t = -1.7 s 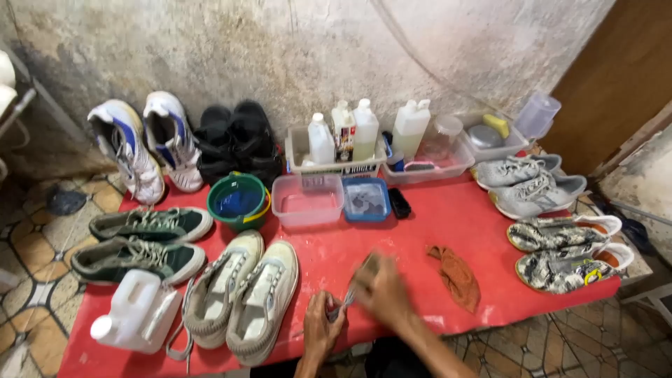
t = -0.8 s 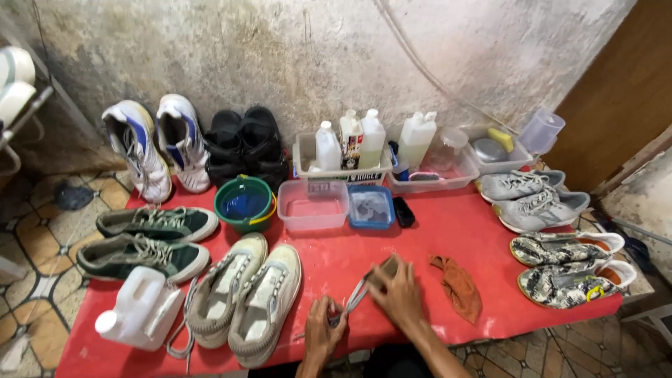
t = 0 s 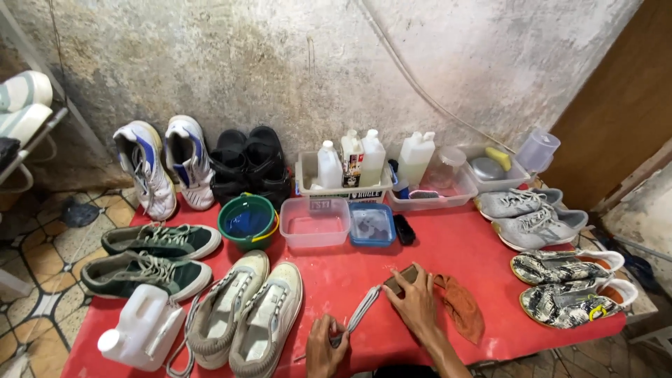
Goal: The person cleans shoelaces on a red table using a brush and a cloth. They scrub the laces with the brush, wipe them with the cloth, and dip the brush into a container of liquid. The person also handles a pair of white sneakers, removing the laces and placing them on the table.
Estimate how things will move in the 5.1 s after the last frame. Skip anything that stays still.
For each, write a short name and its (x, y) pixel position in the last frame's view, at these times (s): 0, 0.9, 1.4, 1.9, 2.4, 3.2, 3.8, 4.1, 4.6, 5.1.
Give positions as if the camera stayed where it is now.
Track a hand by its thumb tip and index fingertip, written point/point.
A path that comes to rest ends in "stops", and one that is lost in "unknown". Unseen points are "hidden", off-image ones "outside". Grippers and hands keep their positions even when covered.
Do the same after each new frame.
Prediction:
wooden scrub brush: (401, 280) (361, 308) (374, 294) (384, 284) (358, 309) (360, 310) (386, 282) (382, 288) (389, 279) (367, 299)
folded grey shoelace: (360, 312) (339, 332) (350, 323) (356, 314) (336, 338) (337, 339) (357, 314) (354, 318) (357, 312) (346, 329)
right hand: (385, 288)/(390, 269) (346, 334)/(344, 307) (356, 310)/(363, 290) (366, 296)/(371, 278) (342, 332)/(341, 310) (345, 331)/(345, 308) (366, 295)/(373, 277) (363, 297)/(370, 282) (370, 288)/(379, 269) (351, 318)/(353, 297)

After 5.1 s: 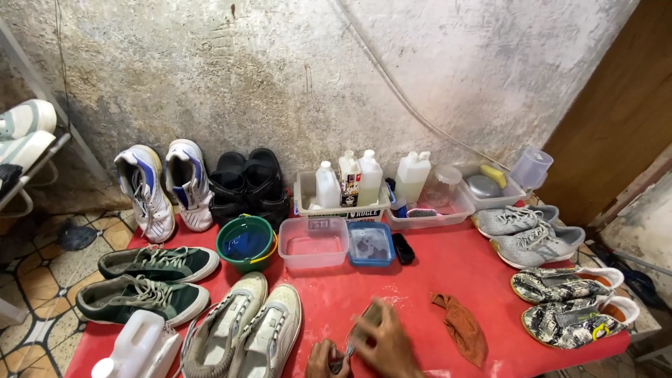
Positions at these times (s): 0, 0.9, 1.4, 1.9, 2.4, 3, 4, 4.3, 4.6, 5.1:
wooden scrub brush: (368, 320) (361, 331) (360, 329) (376, 311) (382, 302) (381, 307) (372, 310) (358, 324) (390, 301) (392, 313)
folded grey shoelace: (346, 352) (338, 362) (338, 360) (352, 340) (354, 335) (355, 332) (350, 339) (337, 355) (356, 330) (357, 327)
right hand: (352, 340)/(353, 318) (345, 357)/(348, 331) (343, 352)/(344, 334) (360, 323)/(364, 310) (364, 316)/(370, 298) (362, 323)/(367, 306) (356, 326)/(363, 306) (346, 348)/(345, 324) (379, 303)/(387, 282) (378, 322)/(400, 302)

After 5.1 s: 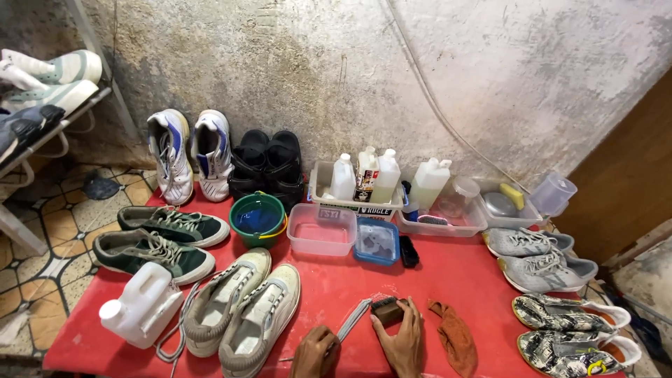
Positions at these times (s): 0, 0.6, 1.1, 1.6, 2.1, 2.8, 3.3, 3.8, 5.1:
wooden scrub brush: (387, 312) (389, 313) (349, 323) (355, 310) (359, 307) (351, 313) (375, 299) (385, 301) (348, 328)
folded grey shoelace: (352, 319) (349, 319) (321, 334) (327, 326) (330, 321) (329, 330) (340, 322) (344, 320) (318, 343)
left hand: (338, 345)/(336, 344) (329, 333)/(326, 332) (324, 333)/(319, 329) (324, 334)/(315, 330) (322, 334)/(314, 331) (325, 340)/(312, 338) stops
right hand: (373, 318)/(398, 303) (375, 322)/(399, 305) (335, 340)/(351, 312) (340, 324)/(349, 300) (342, 318)/(347, 298) (338, 328)/(339, 305) (359, 304)/(366, 286) (366, 306)/(377, 292) (325, 340)/(338, 314)

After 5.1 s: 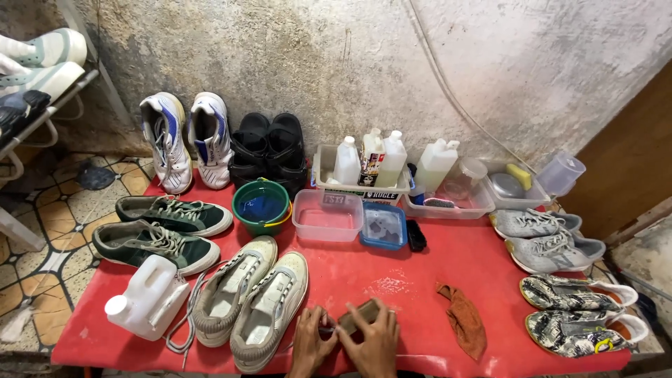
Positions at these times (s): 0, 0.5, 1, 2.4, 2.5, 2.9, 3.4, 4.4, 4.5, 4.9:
wooden scrub brush: (359, 316) (366, 316) (382, 310) (397, 297) (364, 311) (369, 308) (356, 320) (388, 300) (379, 300) (386, 294)
folded grey shoelace: (329, 331) (338, 326) (349, 321) (356, 316) (336, 330) (338, 327) (329, 334) (352, 316) stops
right hand: (337, 329)/(348, 302) (345, 331)/(354, 306) (363, 318)/(372, 301) (377, 302)/(389, 284) (343, 328)/(350, 302) (348, 321)/(354, 297) (336, 337)/(341, 312) (370, 306)/(379, 290) (357, 310)/(367, 289) (364, 301)/(375, 284)

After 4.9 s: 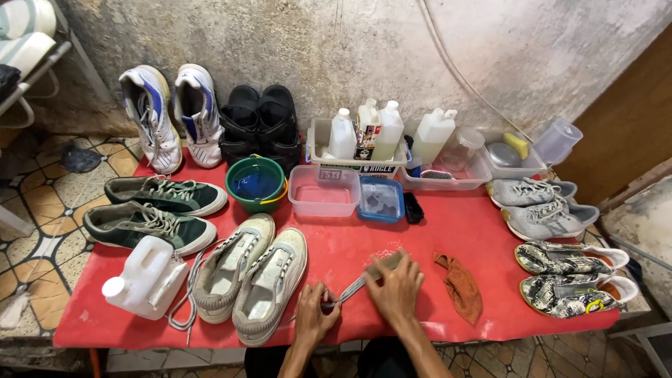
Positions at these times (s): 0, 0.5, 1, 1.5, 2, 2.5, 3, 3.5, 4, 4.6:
wooden scrub brush: (385, 265) (364, 277) (361, 286) (375, 278) (391, 265) (392, 260) (388, 258) (379, 262) (359, 281) (375, 267)
folded grey shoelace: (350, 291) (335, 302) (330, 305) (345, 294) (353, 287) (354, 287) (352, 286) (348, 288) (331, 304) (346, 289)
right hand: (364, 272)/(375, 255) (342, 290)/(347, 269) (340, 300)/(345, 282) (355, 287)/(359, 272) (370, 271)/(378, 257) (373, 264)/(382, 251) (368, 267)/(377, 252) (360, 275)/(365, 260) (338, 301)/(344, 282) (358, 280)/(363, 265)

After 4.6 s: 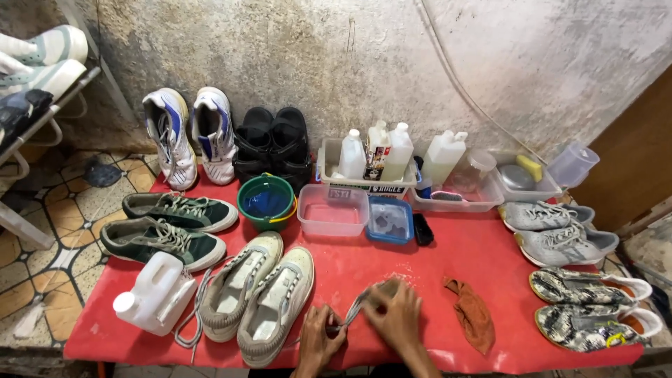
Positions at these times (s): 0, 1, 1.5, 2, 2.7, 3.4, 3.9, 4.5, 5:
wooden scrub brush: (381, 292) (387, 281) (368, 296) (359, 267) (365, 284) stops
folded grey shoelace: (352, 312) (356, 309) (337, 328) (349, 317) (357, 307) (353, 324) (362, 314) (336, 329) (366, 315)
orange cloth: (472, 315) (472, 315) (472, 315) (472, 315) (423, 298) (392, 316) (390, 288) (380, 316) (413, 300)
right hand: (364, 304)/(370, 287) (368, 297)/(378, 273) (346, 322)/(353, 298) (343, 281)/(366, 246) (419, 309)/(417, 295) (376, 327)/(369, 310) (390, 302)/(381, 293) (353, 333)/(342, 320) (400, 316)/(401, 300)

